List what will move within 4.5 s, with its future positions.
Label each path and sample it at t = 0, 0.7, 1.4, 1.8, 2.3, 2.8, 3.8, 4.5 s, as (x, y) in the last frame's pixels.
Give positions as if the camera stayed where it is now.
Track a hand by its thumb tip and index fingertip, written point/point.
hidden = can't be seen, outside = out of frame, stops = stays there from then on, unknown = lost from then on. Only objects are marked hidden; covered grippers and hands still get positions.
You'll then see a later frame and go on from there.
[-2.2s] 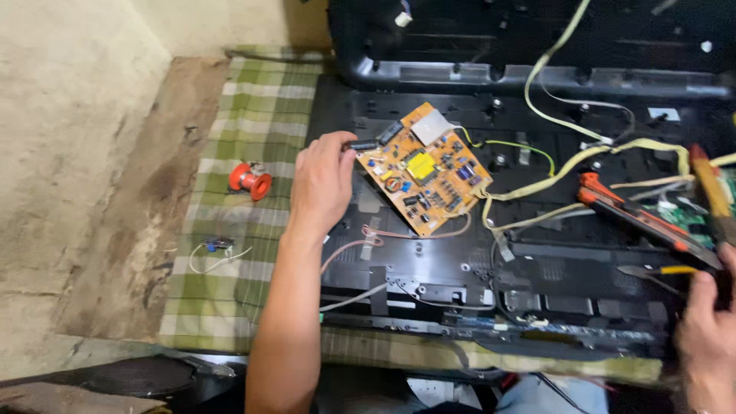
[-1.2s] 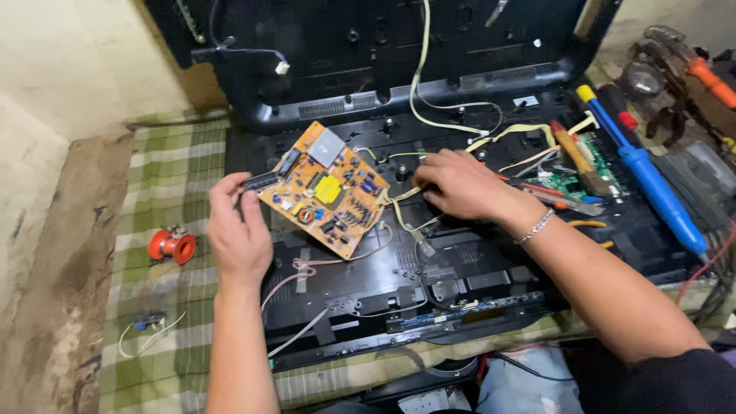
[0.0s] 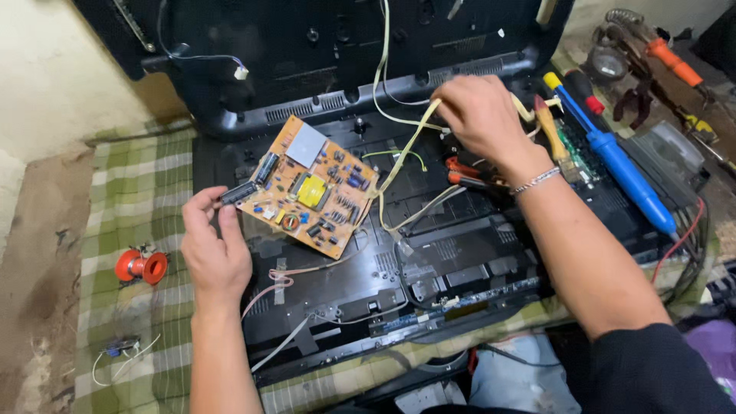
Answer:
orange circuit board: (307, 187) (285, 216) (279, 199) (273, 180) (291, 198) (299, 205) (292, 206) (290, 197)
pale yellow ribbon cable: (435, 106) (469, 146) stops
left hand: (225, 209)/(218, 193) (211, 219)/(209, 210) (203, 213)/(200, 201) (192, 208)/(187, 198) (235, 241)/(227, 231) (253, 250)/(243, 250) (251, 243)/(239, 248) (245, 233)/(233, 238)
right hand: (435, 112)/(436, 109) (352, 222)/(356, 206) (347, 197)/(329, 177) (348, 184)/(334, 157) (349, 174)/(346, 167) (348, 165)/(347, 161) (338, 164)/(337, 160) (341, 162)/(342, 159)

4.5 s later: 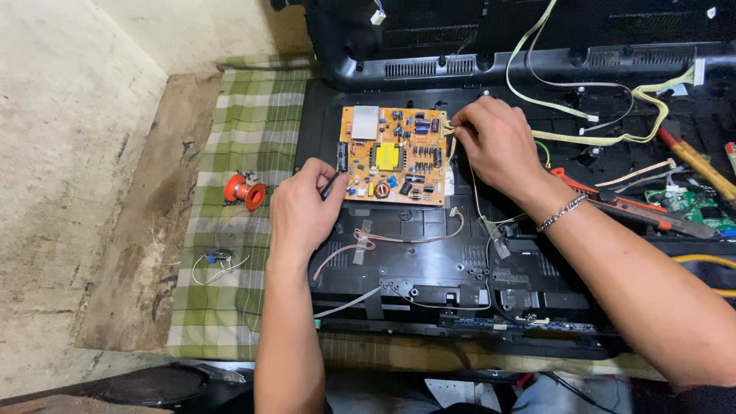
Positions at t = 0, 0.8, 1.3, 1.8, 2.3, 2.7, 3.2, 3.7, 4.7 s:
orange circuit board: (393, 155) (395, 160) (393, 161) (394, 161) (395, 157) (390, 156) (390, 155) (389, 156) (402, 169)
left hand: (344, 182)/(331, 184) (333, 185)/(337, 184) (335, 187)/(336, 187) (337, 186)/(335, 187) (364, 193)/(355, 166) (338, 179)/(339, 158) (330, 186)/(340, 156) (335, 182)/(339, 155) (344, 174)/(332, 152)
right hand: (456, 130)/(457, 127) (460, 130)/(458, 126) (455, 130)/(462, 128) (455, 139)/(459, 127) (456, 141)/(444, 130) (431, 166)/(427, 141) (429, 173)/(426, 142) (436, 163)/(427, 138) outside

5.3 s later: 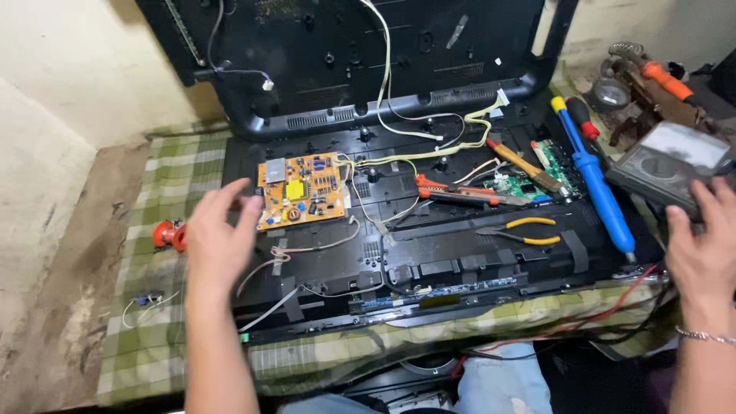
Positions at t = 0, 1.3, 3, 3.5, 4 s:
grey analog multimeter: (670, 164) (386, 162) (392, 157) stops
wooden brush with red tip: (527, 167) (527, 167) (516, 107) (534, 111) (534, 111)
red test probe: hidden (494, 396) hidden (448, 374) (476, 232)
black test probe: hidden (499, 392) hidden (583, 316) (636, 159)
left hand: (259, 201)/(251, 183) (359, 155)/(346, 144) unknown
right hand: (675, 208)/(695, 184) (488, 408)/(473, 402) (531, 128)/(526, 122) (569, 322)/(568, 350) (613, 146)/(621, 145)

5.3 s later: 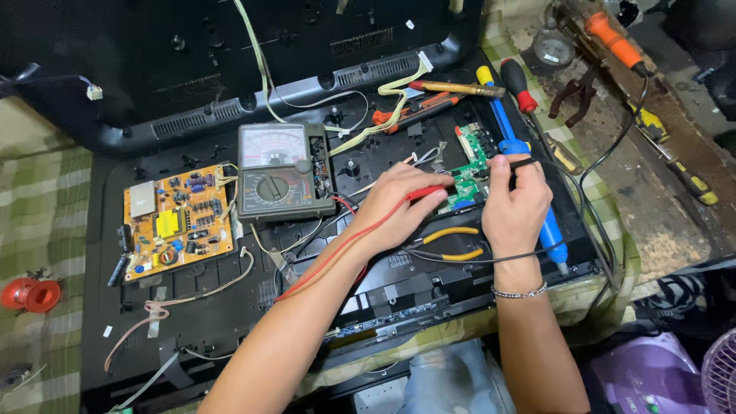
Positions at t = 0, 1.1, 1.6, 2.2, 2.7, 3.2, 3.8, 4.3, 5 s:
right hand: (505, 157)/(494, 166) (498, 158)/(491, 166) (482, 161)/(487, 166) (488, 162)/(489, 163) stops

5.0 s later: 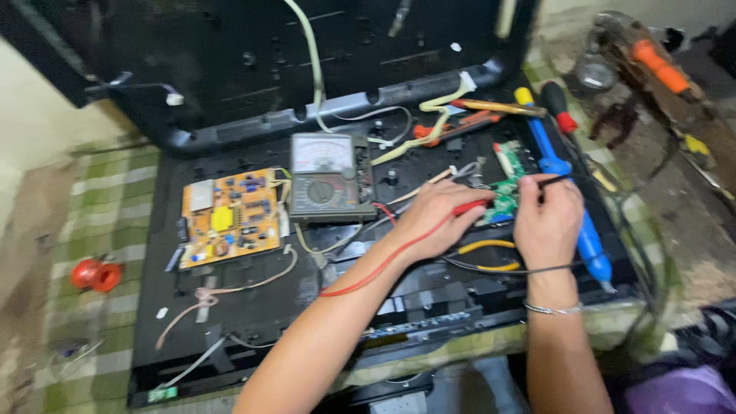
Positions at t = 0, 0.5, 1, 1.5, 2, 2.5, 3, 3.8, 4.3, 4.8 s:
right hand: (526, 180)/(530, 182) (526, 178)/(524, 180) (526, 178)/(523, 181) (525, 179)/(521, 178) (528, 179)/(526, 179) (528, 179)/(526, 178) (537, 176)/(531, 164) (535, 176)/(535, 169) (531, 179)/(532, 182) (530, 181)/(531, 181)

